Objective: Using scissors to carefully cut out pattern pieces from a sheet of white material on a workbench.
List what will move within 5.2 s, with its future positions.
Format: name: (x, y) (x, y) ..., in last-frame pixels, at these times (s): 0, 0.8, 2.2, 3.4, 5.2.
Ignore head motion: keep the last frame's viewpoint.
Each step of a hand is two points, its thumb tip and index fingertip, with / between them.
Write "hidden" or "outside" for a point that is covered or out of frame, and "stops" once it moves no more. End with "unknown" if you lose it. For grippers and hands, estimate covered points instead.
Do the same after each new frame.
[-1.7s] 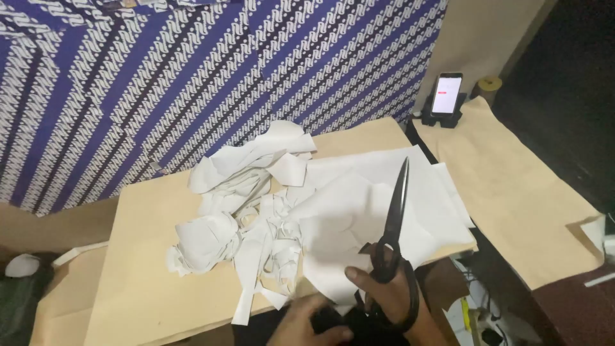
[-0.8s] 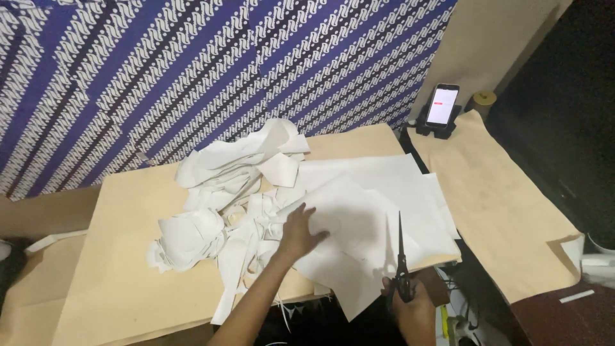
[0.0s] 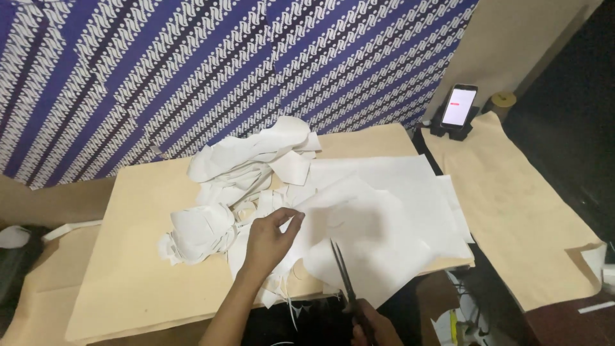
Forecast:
large black scissors: (350, 293) (352, 278) (341, 271) (415, 280) (442, 245)
white sheet of material: (356, 238) (358, 234) (358, 235) (361, 235) (368, 224)
left hand: (300, 217)/(300, 219) (314, 230)/(315, 233) (304, 245)/(294, 231) (352, 270)/(338, 231) (331, 227)/(340, 230)
right hand: (348, 319)/(345, 315) (357, 305)/(353, 298) (338, 286)/(336, 288) (401, 293)/(386, 311) (389, 246)/(408, 229)

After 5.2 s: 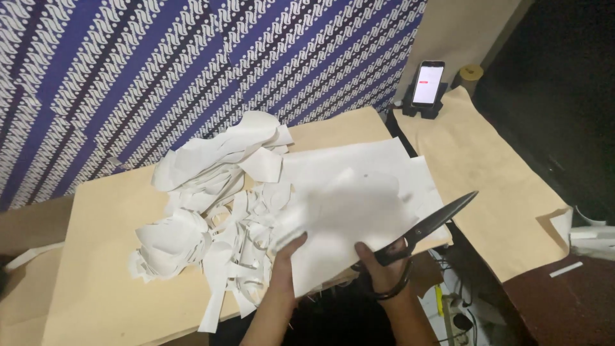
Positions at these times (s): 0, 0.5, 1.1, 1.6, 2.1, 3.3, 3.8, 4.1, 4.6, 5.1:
large black scissors: (413, 236) (366, 257) (349, 310) (345, 305) (341, 293) (342, 295) (340, 294) stops
white sheet of material: (338, 223) (325, 214) (325, 212) (324, 205) (325, 211) (324, 213) (324, 214) stops
left hand: (301, 231)/(312, 230) (280, 225)/(290, 224) (279, 241)/(296, 227) (313, 236)/(325, 246) (327, 255)/(315, 246) (330, 261)/(315, 250) (329, 261)/(313, 251) (324, 261)/(308, 260) (329, 268)/(313, 255) (319, 263)/(308, 263)
right hand: (360, 244)/(379, 223) (339, 262)/(352, 255) (345, 337)/(342, 340) (347, 326)/(339, 332) (334, 308)/(341, 322) (338, 304)/(343, 318) (340, 309)/(338, 338) (340, 315)/(334, 337) (336, 301)/(338, 325) (335, 308)/(336, 338)

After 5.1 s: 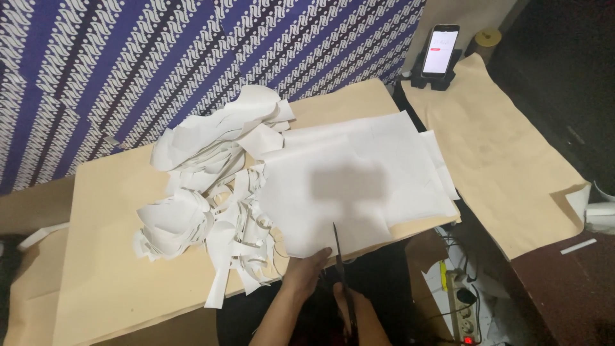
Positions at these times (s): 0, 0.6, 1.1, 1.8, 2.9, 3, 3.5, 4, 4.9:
large black scissors: (340, 269) (334, 271) (326, 268) (326, 266) (320, 257) (323, 259) (320, 249) (316, 248) (322, 252)
white sheet of material: (324, 196) (318, 202) (313, 209) (311, 209) (308, 212) (312, 213) (319, 207) (313, 205) (321, 216)
left hand: (320, 242)/(309, 241) (273, 233)/(301, 227) (291, 255)/(282, 239) (288, 255)/(277, 237) (267, 254)/(283, 239) (251, 233)/(267, 230) (284, 236)/(282, 231) (284, 247)/(285, 239) (287, 232)/(275, 216)
right hand: (337, 285)/(338, 313) (337, 284)/(334, 317) (332, 273)/(328, 300) (320, 267)/(331, 299) (314, 256)/(324, 292) (318, 258)/(328, 295) (327, 249)/(323, 287) (320, 253)/(318, 281) (328, 266)/(324, 270)

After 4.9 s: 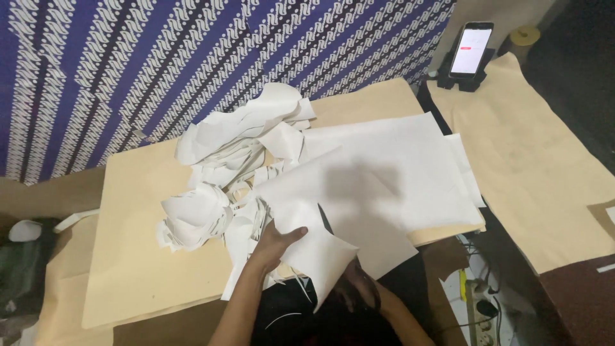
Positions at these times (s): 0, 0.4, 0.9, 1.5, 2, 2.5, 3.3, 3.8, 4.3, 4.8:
large black scissors: (339, 250) (335, 248) (328, 258) (321, 258) (320, 259) (319, 246) (326, 226) (329, 218) (329, 212) (328, 209)
left hand: (306, 227)/(294, 211) (302, 228)/(286, 213) (303, 236)/(295, 221) (304, 245)/(295, 228) (303, 245)/(294, 229) (303, 247)/(300, 230) (283, 187)/(280, 209) (286, 180)/(255, 203) (288, 177)/(263, 199) (290, 179)/(274, 200)
right hand: (345, 264)/(340, 268) (344, 256)/(329, 259) (328, 266)/(318, 273) (321, 258)/(309, 283) (318, 260)/(312, 273) (314, 246)/(304, 267) (335, 249)/(324, 275) (335, 236)/(330, 249) (326, 229)/(334, 245) (325, 224)/(336, 241)

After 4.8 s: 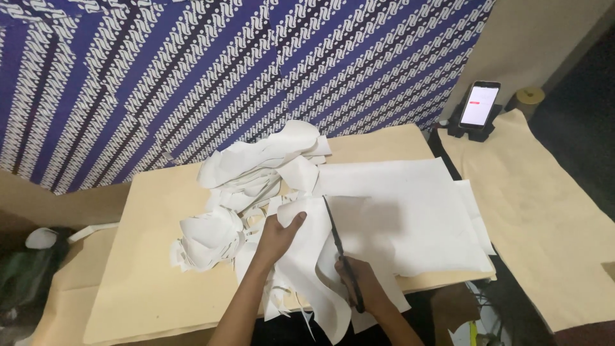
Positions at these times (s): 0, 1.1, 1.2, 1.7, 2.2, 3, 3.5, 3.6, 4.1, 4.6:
large black scissors: (338, 245) (384, 254) (377, 256) (363, 288) (360, 302) (359, 300) (359, 301) (358, 301) (360, 303) (363, 306)
white sheet of material: (360, 248) (372, 276) stops
curved white pattern piece: (306, 252) (317, 237) (306, 236) (295, 235) (295, 227) (309, 236) (316, 239) (316, 242) (317, 245) (315, 247)
left hand: (304, 213)/(288, 231) (323, 254)/(318, 229) (319, 252)/(306, 232) (325, 256)/(307, 233) (296, 248)/(293, 217) (315, 258)/(311, 224) (332, 265)/(321, 228) (332, 266)/(323, 232) (334, 272)/(324, 236) (334, 275)/(323, 237)
right hand: (334, 259)/(343, 278) (335, 270)/(344, 265) (354, 269)/(346, 263) (357, 309)/(350, 305) (366, 339)/(360, 339) (360, 320)/(359, 329) (363, 327)/(353, 327) (364, 333)/(350, 330) (358, 323)/(357, 325) (356, 327)/(356, 324)

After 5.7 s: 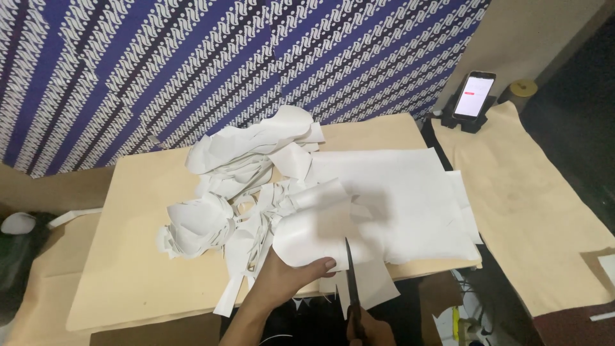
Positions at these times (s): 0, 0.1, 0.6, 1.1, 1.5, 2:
curved white pattern piece: (312, 231) (313, 231) (320, 237) (319, 238) (326, 246) (321, 234)
left hand: (333, 263)/(327, 227) (334, 263)/(330, 228) (339, 278)/(333, 245) (337, 277)/(332, 245) (342, 292)/(339, 274) (316, 254)/(319, 213)
right hand: (350, 327)/(350, 316) (354, 327)/(351, 314) (348, 309)/(347, 306) (350, 318)/(351, 320) (348, 315)/(350, 300) unknown

